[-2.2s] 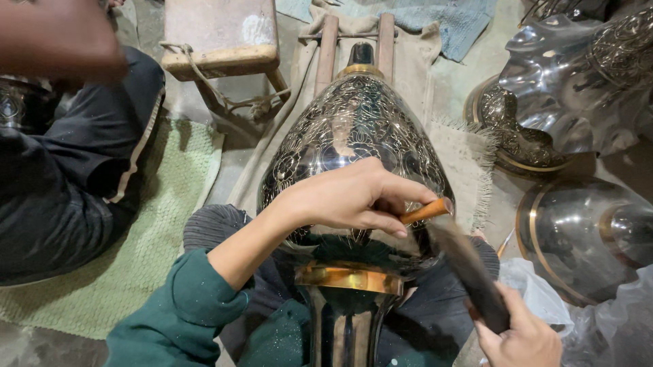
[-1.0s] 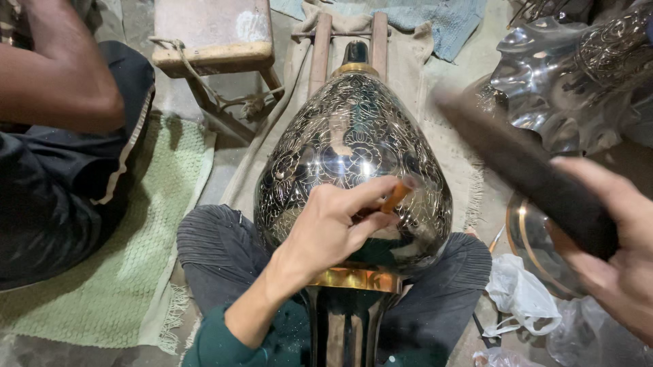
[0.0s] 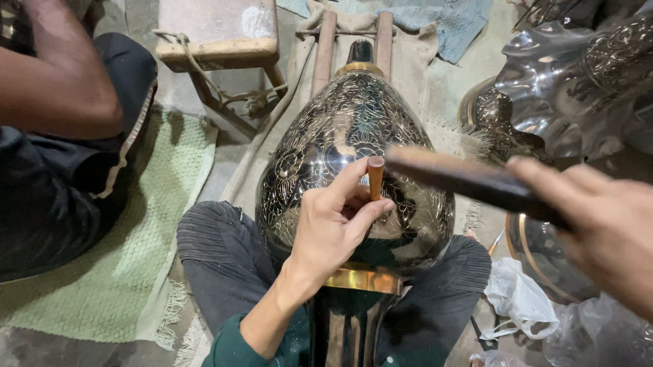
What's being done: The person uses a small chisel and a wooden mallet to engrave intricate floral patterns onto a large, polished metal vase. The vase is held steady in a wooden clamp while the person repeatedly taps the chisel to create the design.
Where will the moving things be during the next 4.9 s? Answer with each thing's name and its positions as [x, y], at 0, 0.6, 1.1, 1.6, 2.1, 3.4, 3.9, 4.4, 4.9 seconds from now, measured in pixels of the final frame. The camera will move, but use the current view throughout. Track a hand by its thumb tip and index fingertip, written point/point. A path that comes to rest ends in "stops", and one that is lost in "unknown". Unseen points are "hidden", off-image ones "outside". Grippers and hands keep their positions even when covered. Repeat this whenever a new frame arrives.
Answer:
small orange-handled chisel: [375, 183] [381, 187] [388, 192] [423, 222] [422, 222] [390, 232] [387, 240] [390, 248] [394, 259]
dark wooden mallet stick: [480, 186] [503, 142] [519, 200] [581, 270] [571, 270] [522, 243] [485, 258] [492, 271] [516, 290]
left hand: [387, 204]/[378, 159] [382, 207]/[380, 162] [388, 214]/[406, 177] [407, 242]/[437, 213] [410, 245]/[439, 221] [392, 252]/[404, 228] [388, 258]/[392, 236] [388, 262]/[396, 244] [386, 267]/[394, 250]
right hand: [544, 225]/[507, 164] [565, 211]/[520, 143] [544, 268]/[537, 200] [516, 287]/[547, 263] [529, 295]/[545, 283] [543, 293]/[544, 230] [551, 314]/[543, 242] [537, 314]/[537, 247] [541, 309]/[553, 283]

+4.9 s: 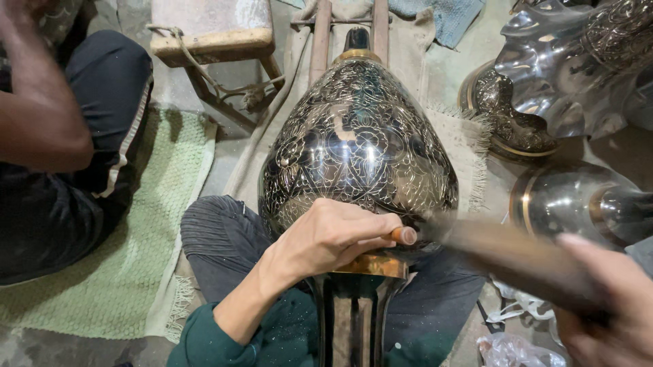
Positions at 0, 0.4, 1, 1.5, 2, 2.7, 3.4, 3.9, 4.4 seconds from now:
small orange-handled chisel: [398, 234] [348, 186] [380, 184] [435, 193] [427, 190] [403, 189] [351, 231] [349, 235] [370, 170]
dark wooden mallet stick: [520, 263] [503, 223] [521, 163] [539, 216] [541, 218] [547, 169] [401, 258] [381, 302] [476, 173]
left hand: [390, 244]/[397, 226] [373, 199]/[365, 183] [397, 195]/[383, 168] [424, 213]/[448, 187] [417, 213]/[433, 180] [401, 206]/[410, 173] [375, 227]/[357, 218] [377, 223]/[363, 215] [384, 184]/[369, 150]
right hand: [546, 281]/[558, 254] [527, 268]/[534, 213] [551, 217]/[551, 147] [541, 249]/[569, 196] [564, 258]/[564, 206] [561, 230]/[561, 158] [530, 247]/[466, 210] [532, 247]/[461, 217] [558, 211]/[518, 149]

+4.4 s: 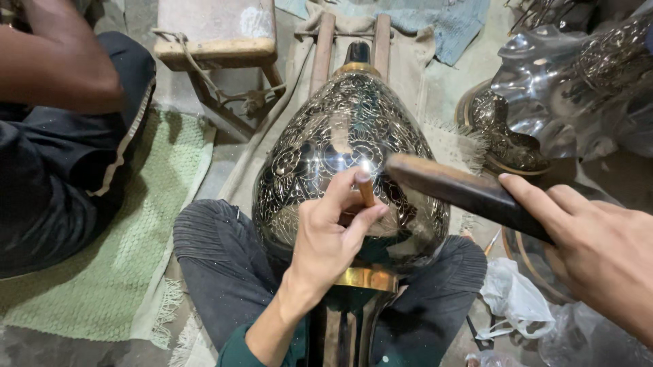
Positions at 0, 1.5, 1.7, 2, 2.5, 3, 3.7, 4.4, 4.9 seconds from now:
small orange-handled chisel: [366, 192] [348, 209] [353, 203] [358, 203] [417, 193] [438, 224] [438, 218] [425, 196] [363, 178]
dark wooden mallet stick: [471, 197] [427, 178] [453, 176] [448, 182] [532, 205] [536, 271] [560, 283] [562, 221] [468, 204]
left hand: [380, 207]/[366, 172] [375, 212]/[362, 205] [377, 208]/[364, 196] [380, 206]/[371, 199] [408, 217]/[417, 191] [417, 247]/[441, 229] [416, 242]/[461, 213] [414, 220]/[436, 182] [381, 197]/[367, 161]
right hand: [550, 241]/[514, 176] [534, 215]/[482, 152] [548, 193]/[500, 147] [546, 204]/[507, 129] [556, 254]/[558, 201] [502, 287]/[543, 268] [484, 299]/[524, 279] [532, 260]/[560, 213] [522, 254]/[504, 189]

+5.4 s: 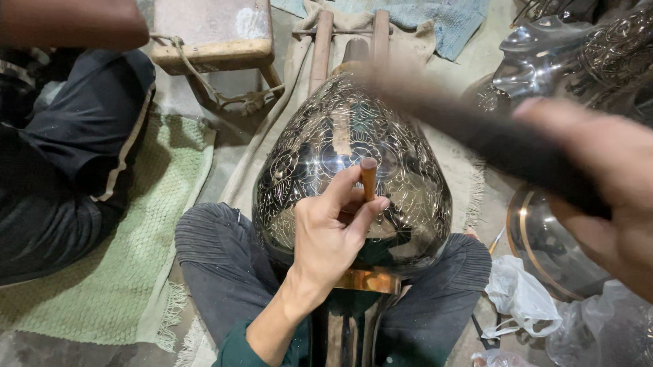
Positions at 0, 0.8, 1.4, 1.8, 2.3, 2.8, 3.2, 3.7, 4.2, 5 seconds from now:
small orange-handled chisel: [368, 181] [369, 187] [441, 209] [445, 218] [442, 210] [358, 209] [360, 233] hidden hidden hidden
dark wooden mallet stick: [485, 135] [484, 179] [492, 249] [582, 258] [526, 237] [469, 202] [509, 198] [538, 199] [519, 185] [523, 212]
left hand: [382, 200]/[369, 168] [382, 201]/[372, 172] [426, 231]/[460, 195] [429, 242]/[468, 210] [426, 232]/[452, 204] [382, 211]/[358, 202] [381, 218]/[362, 209] [381, 219]/[372, 215] [387, 219]/[377, 217] [376, 238]/[377, 231]
right hand: [538, 186]/[519, 115] [556, 220]/[517, 150] [489, 295]/[503, 246] [516, 277]/[559, 257] [519, 279]/[537, 237] [525, 246]/[499, 195] [539, 216]/[484, 159] [546, 221]/[476, 154] [543, 204]/[476, 145] [549, 244]/[495, 174]

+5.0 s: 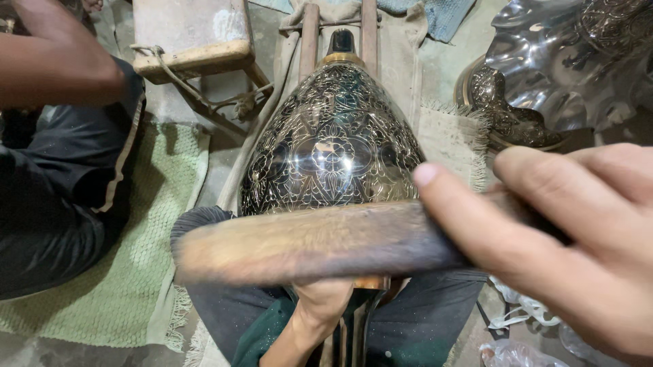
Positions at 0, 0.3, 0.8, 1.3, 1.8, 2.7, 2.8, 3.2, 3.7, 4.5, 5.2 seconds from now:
small orange-handled chisel: hidden [330, 231] [337, 235] [312, 234] [229, 156] [247, 174] [248, 175] [206, 170] [349, 203] [396, 235] [333, 217]
dark wooden mallet stick: [342, 243] [312, 293] [356, 261] [389, 251] [426, 294] [415, 309] [415, 309] [415, 314] [535, 301] [570, 275] [474, 192]
left hand: [352, 239]/[351, 232] [357, 235]/[354, 227] [359, 240]/[348, 224] [338, 238]/[322, 222] [237, 161]/[242, 167] [251, 179]/[259, 177] [251, 182]/[259, 180] [217, 183]/[223, 175] [356, 237]/[359, 192] [380, 259]/[409, 229] [351, 229]/[341, 205]
right hand: [506, 246]/[433, 175] [472, 290]/[441, 175] [497, 275]/[414, 202] [531, 259]/[485, 199] [413, 319]/[445, 294] [462, 188]/[427, 176] [466, 197]/[436, 182] [407, 308]/[435, 284] [481, 342]/[483, 307] [502, 302]/[536, 272] [558, 235]/[559, 166]

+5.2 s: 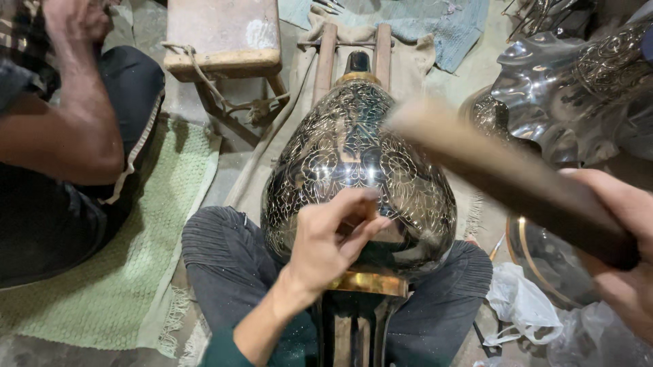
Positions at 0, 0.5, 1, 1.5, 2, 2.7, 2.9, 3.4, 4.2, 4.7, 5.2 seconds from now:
small orange-handled chisel: [369, 208] [356, 215] [391, 199] [401, 204] [437, 255] [431, 268] [417, 198] [389, 203] [374, 181] [419, 211] [419, 174]
dark wooden mallet stick: [513, 183] [459, 204] [486, 217] [500, 221] [517, 333] [468, 316] [504, 299] [568, 201] [519, 227] [573, 265] [524, 275]
left hand: [385, 220]/[378, 197] [378, 221]/[371, 203] [395, 219]/[398, 187] [396, 222]/[417, 194] [405, 259]/[432, 253] [402, 265]/[433, 264] [406, 222]/[439, 186] [393, 220]/[396, 190] [384, 202]/[387, 169] [404, 233]/[437, 199] [413, 199]/[441, 163]
right hand: [562, 235]/[566, 174] [563, 241]/[520, 166] [534, 263]/[536, 219] [539, 270]/[556, 230] [461, 332]/[481, 307] [459, 333]/[478, 314] [469, 325]/[491, 309] [533, 267]/[561, 220] [530, 280]/[545, 239] [503, 297]/[537, 281] [495, 313]/[524, 289]

